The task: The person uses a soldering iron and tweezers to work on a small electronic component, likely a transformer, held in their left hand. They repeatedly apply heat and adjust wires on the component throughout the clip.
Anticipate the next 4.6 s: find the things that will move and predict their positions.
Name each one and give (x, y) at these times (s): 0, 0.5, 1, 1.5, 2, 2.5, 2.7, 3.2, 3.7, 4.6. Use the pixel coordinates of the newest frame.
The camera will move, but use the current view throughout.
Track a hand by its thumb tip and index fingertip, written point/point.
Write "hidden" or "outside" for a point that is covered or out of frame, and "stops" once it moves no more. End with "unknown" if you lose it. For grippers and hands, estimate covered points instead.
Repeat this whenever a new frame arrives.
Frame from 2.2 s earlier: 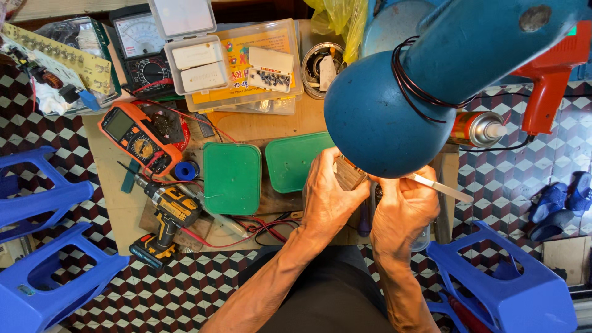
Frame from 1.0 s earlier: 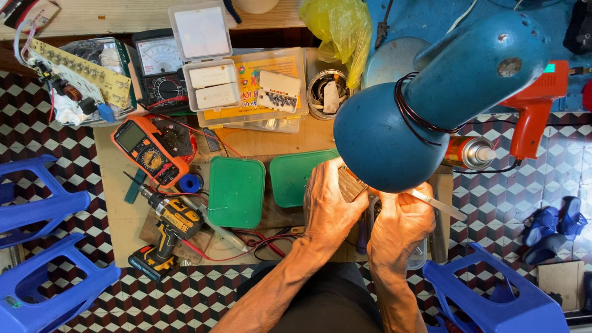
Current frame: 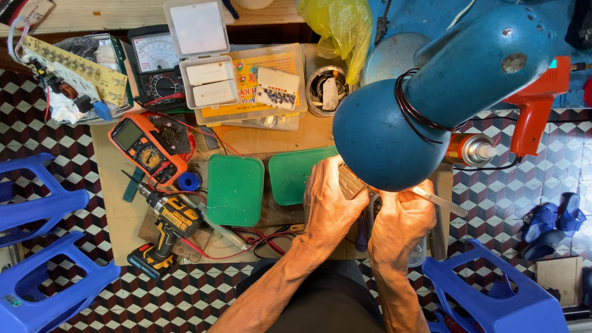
long metal tweezers: (423, 193) (422, 191) (427, 185) (431, 180) (432, 180) (426, 188) (424, 191) (422, 196) stops
left hand: (371, 186)/(347, 158) (368, 186)/(346, 157) (370, 189)/(347, 158) (368, 191)/(347, 159) (371, 188)/(347, 160) (373, 188)/(346, 159) (374, 188)/(345, 157) (378, 189)/(347, 162) stops
right hand: (384, 176)/(394, 175) (382, 174)/(392, 175) (391, 172)/(401, 172) (395, 170)/(399, 169) (393, 170)/(397, 169) (387, 173)/(395, 174) (385, 177)/(397, 174) stops

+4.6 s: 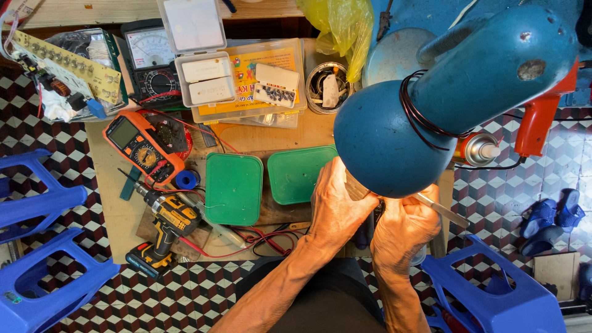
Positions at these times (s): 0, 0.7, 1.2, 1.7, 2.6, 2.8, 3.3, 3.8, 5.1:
small transformer with copper prongs: (356, 186) (355, 187) (356, 188) (354, 186) (347, 184) (338, 186) (328, 194) (322, 194) (372, 201)
long metal tweezers: (424, 199) (421, 201) (421, 204) (421, 203) (436, 219) (450, 232) (435, 238) (420, 228) (408, 220)
left hand: (382, 191)/(356, 159) (379, 194)/(352, 164) (380, 194)/(354, 163) (378, 192)/(350, 159) (372, 193)/(342, 160) (359, 201)/(338, 167) (324, 198)/(332, 175) (303, 177)/(330, 174) (339, 181)/(340, 174)
right hand: (387, 179)/(398, 183) (386, 181)/(398, 180) (384, 182)/(395, 183) (382, 183)/(394, 181) (401, 198)/(413, 193) (424, 214)/(436, 207) (410, 224)/(422, 219) (404, 225)/(392, 217) (360, 199)/(380, 182)

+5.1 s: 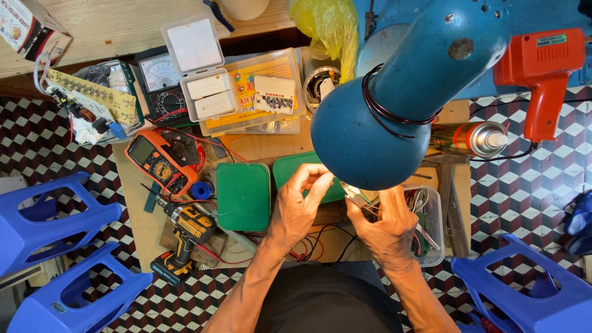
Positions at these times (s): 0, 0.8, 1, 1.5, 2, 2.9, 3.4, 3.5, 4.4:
small transformer with copper prongs: (363, 197) (356, 193) (355, 193) (353, 193) (352, 195) (350, 195) (350, 196) stops
long metal tweezers: (400, 215) (397, 212) (397, 212) (386, 213) (383, 215) (380, 216) stops
left hand: (328, 179)/(329, 172) (334, 177)/(336, 171) (332, 178)/(334, 172) (330, 181)/(334, 176) (329, 185)/(333, 181) (327, 188)/(330, 182) (327, 188)/(329, 189) (328, 188)/(328, 187) (330, 197)/(332, 190)
right hand: (351, 196)/(368, 177) (346, 195)/(360, 180) (347, 197)/(360, 182) (351, 202)/(358, 178) (350, 205)/(358, 180) (350, 210)/(358, 181) (349, 210)/(355, 180) (349, 210)/(354, 181) (354, 214)/(361, 188)

